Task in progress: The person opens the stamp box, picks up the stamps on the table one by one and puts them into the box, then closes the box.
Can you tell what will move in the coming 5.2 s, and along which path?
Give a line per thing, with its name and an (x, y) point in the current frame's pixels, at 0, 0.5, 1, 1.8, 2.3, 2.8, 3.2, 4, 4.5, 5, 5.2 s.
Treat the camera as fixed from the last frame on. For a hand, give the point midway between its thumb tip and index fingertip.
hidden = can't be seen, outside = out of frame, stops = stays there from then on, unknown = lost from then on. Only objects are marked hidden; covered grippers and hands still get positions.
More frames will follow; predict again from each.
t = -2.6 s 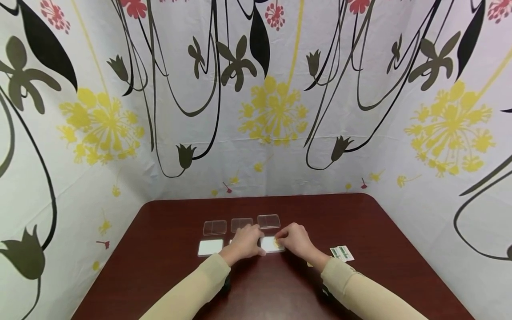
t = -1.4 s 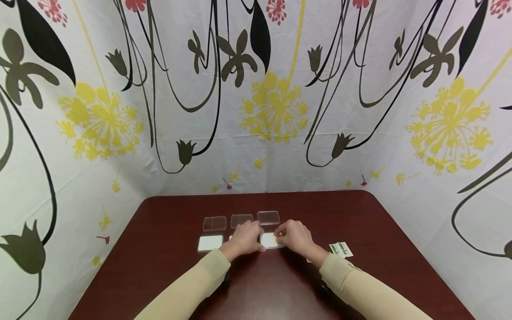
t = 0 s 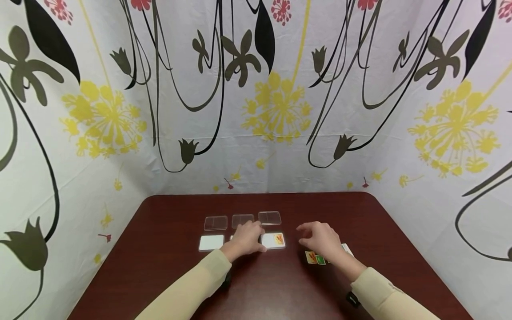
orange and yellow stamp: (310, 257) (309, 256) (309, 256) (306, 256) (303, 253) (299, 246) (291, 240) (273, 238) stops
right hand: (303, 237) (317, 255) (315, 257) (311, 258) (306, 254) (302, 245) (295, 238) (277, 232) (274, 236) stops

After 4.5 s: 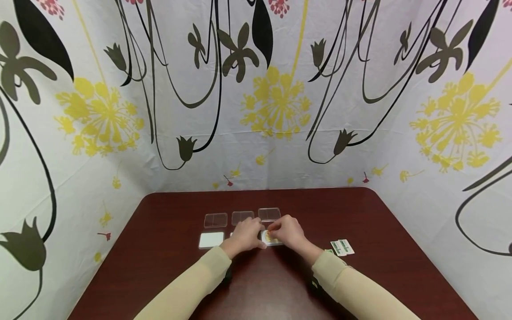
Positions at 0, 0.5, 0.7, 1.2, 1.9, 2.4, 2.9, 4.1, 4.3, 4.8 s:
left hand: (271, 240) (271, 240) (271, 240) (270, 240) (271, 240) (271, 240) (271, 237) (247, 239) (245, 240) (242, 240)
right hand: (274, 233) (273, 234) (274, 234) (273, 234) (273, 234) (276, 227) (293, 223) (325, 260) stops

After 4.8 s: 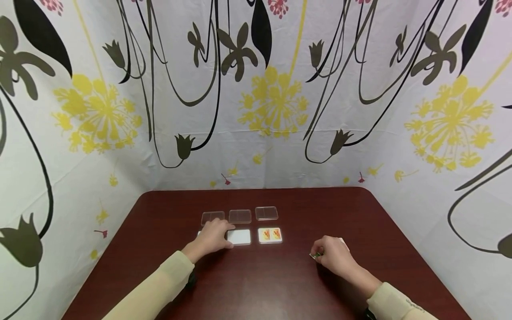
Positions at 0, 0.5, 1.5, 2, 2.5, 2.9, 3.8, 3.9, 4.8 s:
small green stamp: (314, 255) (314, 255) (295, 238) (271, 231) (252, 232) (244, 234) stops
right hand: (321, 258) (318, 257) (300, 238) (275, 230) (256, 230) (247, 231) stops

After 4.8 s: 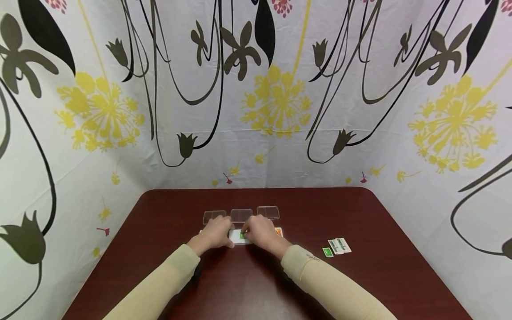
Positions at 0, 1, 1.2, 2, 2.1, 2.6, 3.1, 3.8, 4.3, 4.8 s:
small green stamp: (328, 252) (328, 252) (328, 252) (326, 250) (325, 250) (326, 249) (325, 248) (321, 238) (303, 232) (279, 226)
right hand: (248, 233) (284, 217) (304, 223) (333, 249) (333, 251) (332, 251) (329, 250) (325, 237) (308, 232) (283, 225)

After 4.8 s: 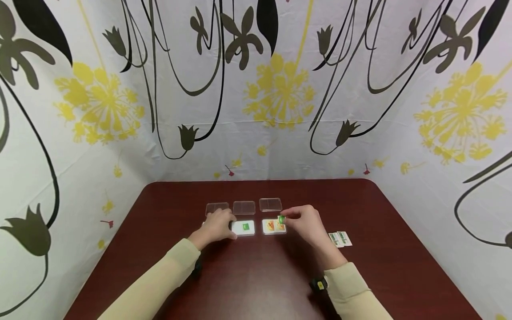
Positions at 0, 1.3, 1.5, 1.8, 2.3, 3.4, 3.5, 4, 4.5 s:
small green stamp: (282, 219) (240, 222) (240, 224) stops
left hand: (242, 230) (240, 230) (240, 230) (240, 230) (240, 230) (239, 230) (239, 229) (234, 226) (217, 228)
right hand: (286, 218) (245, 221) (242, 222) (242, 223) (243, 224) (253, 218) (255, 217) (281, 217) (321, 224)

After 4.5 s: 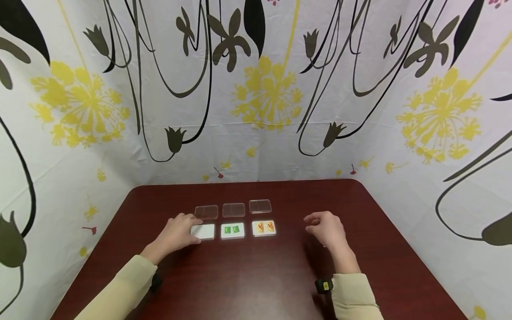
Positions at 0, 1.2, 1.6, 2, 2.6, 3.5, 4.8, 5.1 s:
white stamp with dark green print: hidden (322, 237) (322, 237) (322, 237) (322, 234) (296, 216) (233, 213) (223, 217)
right hand: (310, 225) (328, 239) (328, 239) (328, 239) (328, 234) (302, 214) (239, 210) (227, 215)

